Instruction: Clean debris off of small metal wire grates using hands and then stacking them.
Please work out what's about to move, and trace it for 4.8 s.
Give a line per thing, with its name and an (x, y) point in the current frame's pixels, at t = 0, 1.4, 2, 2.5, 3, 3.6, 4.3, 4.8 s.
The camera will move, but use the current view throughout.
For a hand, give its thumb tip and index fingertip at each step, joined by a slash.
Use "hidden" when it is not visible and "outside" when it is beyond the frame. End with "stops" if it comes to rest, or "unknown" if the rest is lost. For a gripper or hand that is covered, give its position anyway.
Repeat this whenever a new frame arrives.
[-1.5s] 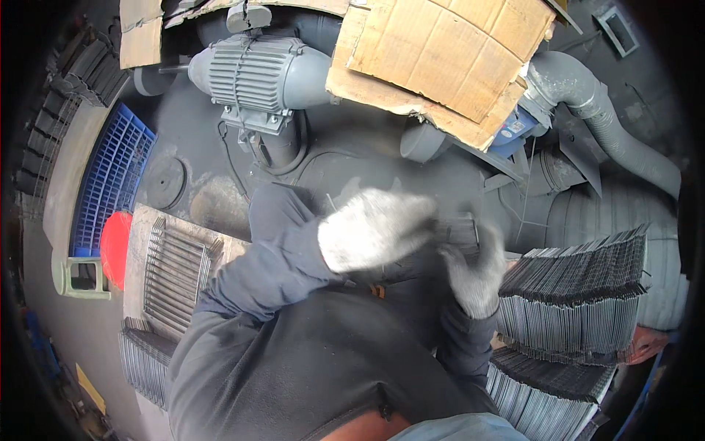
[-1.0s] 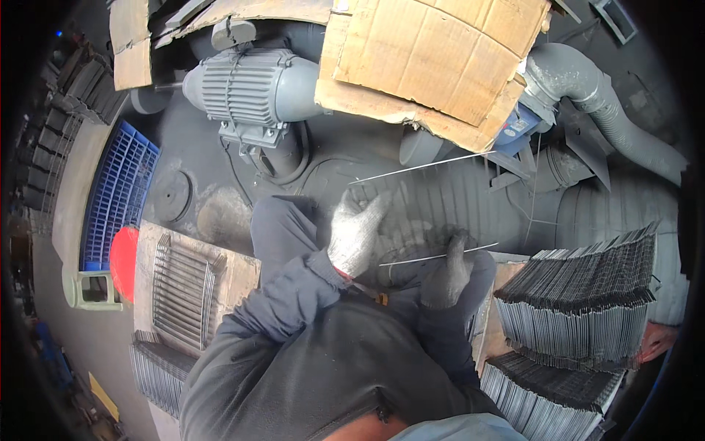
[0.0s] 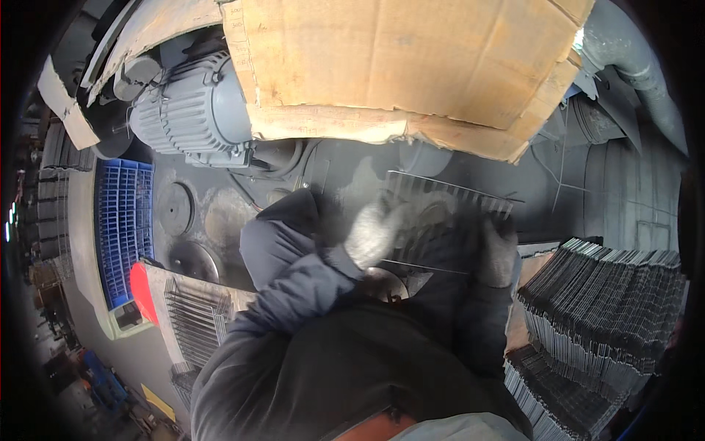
small metal wire grate: (443, 224) (365, 211) (459, 276) (414, 296) (405, 303) (411, 212) (375, 201) hidden
left hand: (404, 210)/(398, 211) (318, 196)/(325, 193) (425, 276)/(426, 257) (360, 300)/(353, 288) (363, 309)/(354, 298) (382, 207)/(372, 203) (338, 189)/(332, 183) (323, 155)/(340, 173)
right hand: (481, 217)/(478, 215) (415, 213)/(418, 195) (499, 295)/(512, 276) (455, 301)/(463, 285) (459, 298)/(463, 279) (451, 202)/(450, 194) (413, 186)/(409, 188) unknown

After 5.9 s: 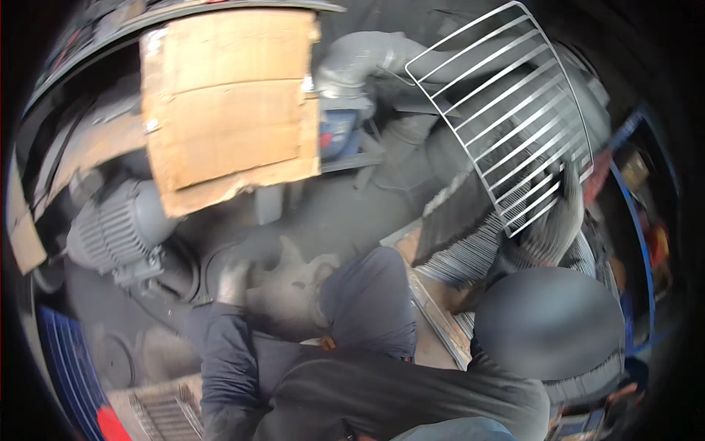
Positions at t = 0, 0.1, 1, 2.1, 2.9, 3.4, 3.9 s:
small metal wire grate: (507, 116) (469, 129) (342, 249) (297, 259) (278, 250) (260, 260) (348, 215)
left hand: (246, 261)/(249, 262) (280, 262)/(280, 250) (311, 277)/(308, 260) (262, 253)/(260, 256) (248, 249)/(252, 246) (225, 264)/(232, 261) (217, 269)/(229, 259)
right hand: (561, 171)/(555, 156) (520, 193)/(506, 177) (361, 248)/(364, 226) (327, 238)/(321, 237) (315, 224)/(309, 228) (290, 233)/(287, 240) (417, 210)/(412, 199)

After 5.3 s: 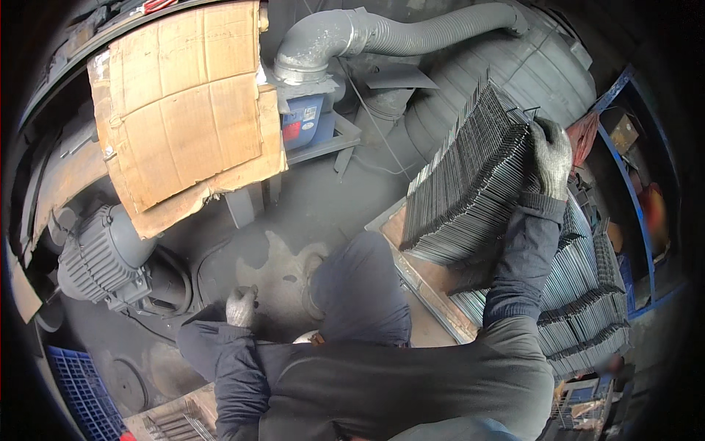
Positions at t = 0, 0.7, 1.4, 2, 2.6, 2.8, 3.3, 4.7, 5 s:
small metal wire grate: hidden hidden hidden hidden (191, 439) (197, 439) outside (249, 308) (280, 267)
left hand: (254, 287)/(251, 292) (265, 293)/(256, 296) (271, 297)/(261, 297) (269, 296)/(259, 296) (159, 440)/(144, 437) outside outside (221, 313)/(208, 289) (244, 268)/(241, 269)
right hand: (531, 126)/(537, 119) (529, 122)/(530, 116) (541, 123)/(541, 124) (537, 125)/(540, 129) (306, 292)/(301, 283) (297, 300)/(291, 289) (304, 301)/(298, 294) (255, 282)/(252, 274) (301, 237)/(298, 233)

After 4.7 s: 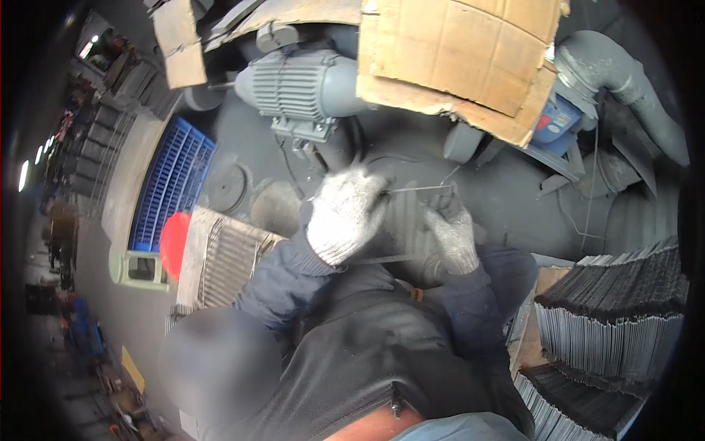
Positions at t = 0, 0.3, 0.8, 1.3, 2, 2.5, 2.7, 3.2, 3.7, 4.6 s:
small metal wire grate: (399, 224) (447, 217) (419, 203) (434, 211) (422, 208) (434, 210) (436, 211) (419, 207) (416, 207) (474, 229)
left hand: (377, 207)/(386, 180) (421, 191)/(417, 190) (395, 179)/(392, 183) (408, 183)/(403, 187) (399, 177)/(394, 183) (407, 178)/(402, 184) (412, 181)/(408, 185) (398, 177)/(395, 181) (397, 178)/(395, 181) (445, 191)/(450, 189)
right hand: (424, 210)/(427, 202) (485, 212)/(486, 206) (458, 190)/(457, 191) (468, 196)/(466, 196) (464, 196)/(463, 195) (472, 196)/(473, 193) (474, 200)/(474, 193) (460, 197)/(463, 193) (457, 192)/(455, 188) (512, 227)/(515, 215)

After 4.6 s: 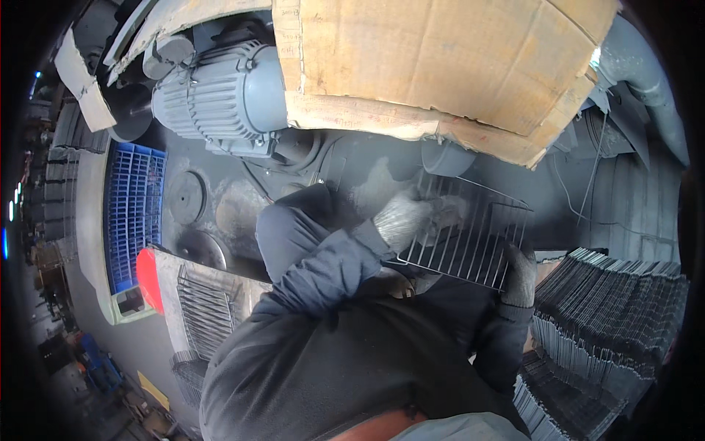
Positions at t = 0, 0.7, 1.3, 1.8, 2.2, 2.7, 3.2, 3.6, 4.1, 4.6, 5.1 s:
small metal wire grate: (463, 232) (367, 255) (404, 264) (395, 274) (388, 275) (411, 234) (427, 234) (445, 222) (452, 224) (431, 219) (409, 213)
left hand: (430, 206)/(436, 200) (316, 262)/(310, 239) (346, 275)/(335, 255) (342, 276)/(333, 263) (356, 279)/(319, 264) (360, 257)/(351, 248) (391, 233)/(385, 229) (411, 210)/(404, 212) (422, 211)/(415, 214) (402, 206)/(394, 208) (381, 202)/(377, 207)
right hand: (508, 239)/(510, 220) (422, 261)/(425, 252) (465, 273)/(524, 254) (454, 284)/(519, 262) (426, 282)/(435, 267) (462, 255)/(476, 234) (472, 233)/(467, 229) (483, 219)/(483, 212) (487, 221)/(486, 217) (473, 213)/(471, 210) (451, 208)/(451, 202)

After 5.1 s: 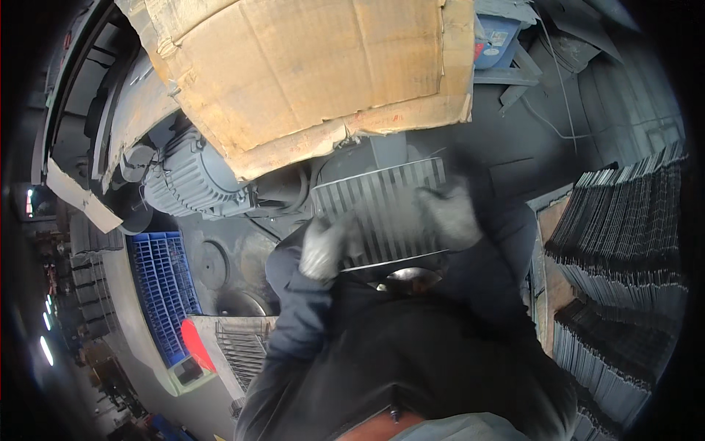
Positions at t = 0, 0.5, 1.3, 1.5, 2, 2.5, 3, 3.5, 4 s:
small metal wire grate: (383, 215) (367, 221) (394, 211) (433, 213) (342, 249) (382, 223) (388, 193) (370, 205) (405, 254)
left hand: (353, 215)/(353, 221) (333, 222)/(338, 229) (351, 212)/(357, 206) (392, 209)/(397, 203) (299, 257)/(302, 251) (350, 242)/(344, 242) (364, 201)/(359, 200) (337, 227)/(336, 218) (357, 257)/(345, 253)
right hand: (421, 194)/(421, 187) (403, 192)/(402, 187) (434, 187)/(431, 183) (487, 190)/(479, 179) (384, 211)/(379, 203) (427, 205)/(427, 198) (421, 165)/(421, 165) (402, 185)/(406, 177) (449, 247)/(454, 231)

